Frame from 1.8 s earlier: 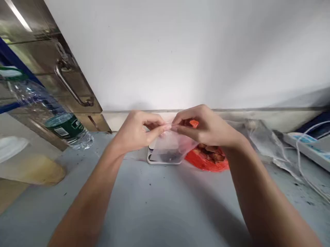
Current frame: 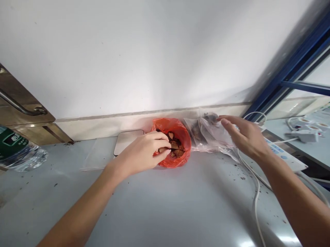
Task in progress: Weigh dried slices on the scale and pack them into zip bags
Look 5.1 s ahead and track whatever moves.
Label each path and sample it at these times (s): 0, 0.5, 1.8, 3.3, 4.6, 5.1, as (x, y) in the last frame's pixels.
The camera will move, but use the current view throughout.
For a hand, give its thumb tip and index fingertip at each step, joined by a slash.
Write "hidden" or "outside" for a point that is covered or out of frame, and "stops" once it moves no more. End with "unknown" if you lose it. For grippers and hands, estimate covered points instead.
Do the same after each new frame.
bunch of dried slices: hidden hidden (161, 139) (119, 147) stops
few brown dried slices: hidden hidden hidden (166, 146) (134, 147) (134, 150)
left hand: (167, 149)/(171, 153) (140, 144)/(140, 152) (132, 144)/(139, 142) (108, 151)/(113, 141) (106, 156)/(112, 147) (97, 172)/(99, 168)
right hand: (217, 121)/(211, 124) (168, 148)/(174, 148) (167, 144)/(163, 144) (171, 152)/(167, 146) (127, 140)/(123, 140) (132, 133)/(130, 136)

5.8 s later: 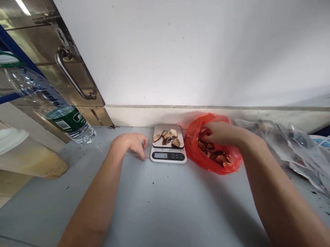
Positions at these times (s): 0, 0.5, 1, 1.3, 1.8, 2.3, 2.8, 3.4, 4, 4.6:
clear zip bag: (134, 151) (134, 151) (132, 152) (132, 153) (129, 153) (129, 148) (141, 139) (157, 133) (160, 131) (140, 144)
dark dried slice: hidden (203, 132) (180, 135) (175, 131) (177, 136) (177, 136) hidden hidden hidden (178, 137)
left hand: (143, 160)/(143, 151) (139, 153)/(140, 150) (141, 152)/(140, 148) (139, 152)/(142, 148) (135, 152)/(140, 146) (137, 148)/(139, 141) (146, 135)/(141, 127) (157, 121)/(147, 115) (171, 148)/(171, 119) (156, 152)/(155, 134)
right hand: (209, 141)/(212, 142) (209, 139)/(203, 142) (179, 133)/(182, 134) (175, 132)/(173, 131) (181, 130)/(176, 129) (183, 130)/(176, 128) (162, 138)/(153, 136) (165, 132)/(170, 139) (160, 121)/(168, 134) (179, 145)/(175, 145)

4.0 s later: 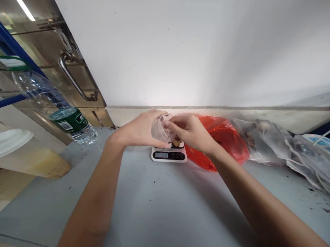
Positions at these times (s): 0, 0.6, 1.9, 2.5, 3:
clear zip bag: (161, 130) (142, 143) (140, 143) (140, 144) hidden
bunch of dried slices: hidden (167, 135) (168, 140) (176, 136) (163, 136)
few brown dried slices: (176, 143) (177, 138) (172, 141) (178, 136) (164, 136)
left hand: (171, 147)/(171, 119) (157, 152)/(156, 134) (157, 148)/(153, 135) (161, 151)/(158, 138) unknown
right hand: (160, 121)/(168, 133) (179, 144)/(175, 145) (170, 139)/(168, 143) (178, 139)/(173, 144) (165, 140)/(154, 137)

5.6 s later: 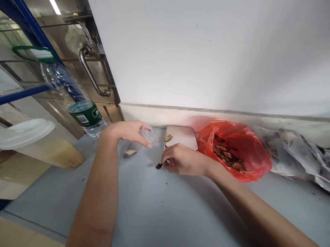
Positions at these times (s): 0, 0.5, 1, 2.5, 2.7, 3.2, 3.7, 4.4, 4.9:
clear zip bag: (137, 144) (139, 144) (150, 144) (213, 134) (218, 137) (210, 133) (206, 129) (204, 137) (212, 136)
bunch of dried slices: (130, 152) (132, 153) (143, 153) (207, 148) (217, 152) (206, 146) (198, 143) (197, 151) (205, 149)
left hand: (153, 147)/(151, 136) (156, 148)/(155, 137) (165, 146)/(165, 139) (197, 112)/(182, 108) (199, 123)/(190, 111) (197, 129)/(190, 121) (196, 118)/(190, 120) (194, 117)/(188, 130) (202, 117)/(192, 127)
right hand: (169, 166)/(163, 172) (173, 139)/(160, 134) (175, 136)/(170, 137) (228, 127)/(240, 130) (230, 126)/(242, 129) (230, 128)/(246, 132) (226, 125)/(233, 125) (226, 130)/(240, 138) (225, 128)/(235, 135)

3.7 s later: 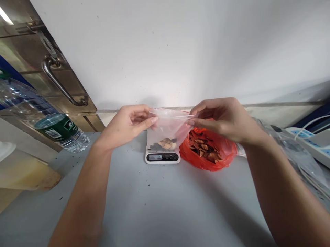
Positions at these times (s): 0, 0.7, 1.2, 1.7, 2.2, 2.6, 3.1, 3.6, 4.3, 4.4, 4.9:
clear zip bag: (168, 130) (166, 138) (172, 136) (180, 143) (177, 149) (169, 139) (164, 141) (188, 122) (260, 128) (265, 130) (265, 130)
bunch of dried slices: (164, 144) (163, 152) (170, 149) (180, 153) (178, 162) (168, 149) (159, 152) (176, 136) hidden hidden hidden
left hand: (160, 121)/(157, 123) (156, 121)/(154, 133) (164, 119)/(157, 130) (175, 127)/(168, 136) (173, 130)/(168, 141) (158, 126)/(155, 134) (168, 126)/(171, 130) (174, 111)/(184, 103) (215, 151)/(219, 145) (217, 152)/(219, 146) (158, 153)/(162, 159)
right hand: (183, 124)/(192, 124) (186, 129)/(199, 134) (184, 127)/(194, 132) (182, 130)/(189, 138) (176, 133)/(184, 140) (188, 124)/(195, 131) (181, 142)/(186, 143) (190, 125)/(185, 128) (248, 138)/(246, 123) (250, 133)/(248, 118) (206, 156)/(202, 161)

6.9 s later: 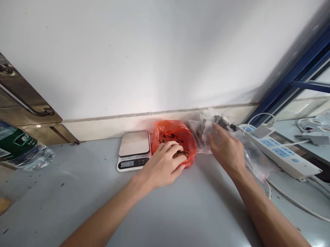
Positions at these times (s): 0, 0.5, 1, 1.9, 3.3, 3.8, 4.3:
clear zip bag: (218, 128) (165, 125) (127, 135) (138, 145) (152, 120) (167, 120) (169, 111)
bunch of dried slices: (219, 121) (165, 124) (113, 135) hidden (139, 121) (164, 126) hidden
left hand: (183, 161)/(185, 162) (155, 137)/(151, 114) (123, 124)/(114, 110) (142, 145)/(141, 157) (135, 120)/(133, 114) (153, 113)/(151, 113) (159, 100)/(159, 100)
right hand: (208, 133)/(208, 124) (181, 122)/(177, 126) (129, 130)/(155, 137) (134, 149)/(150, 147) (150, 136)/(148, 103) (187, 134)/(190, 139) (183, 129)/(183, 120)

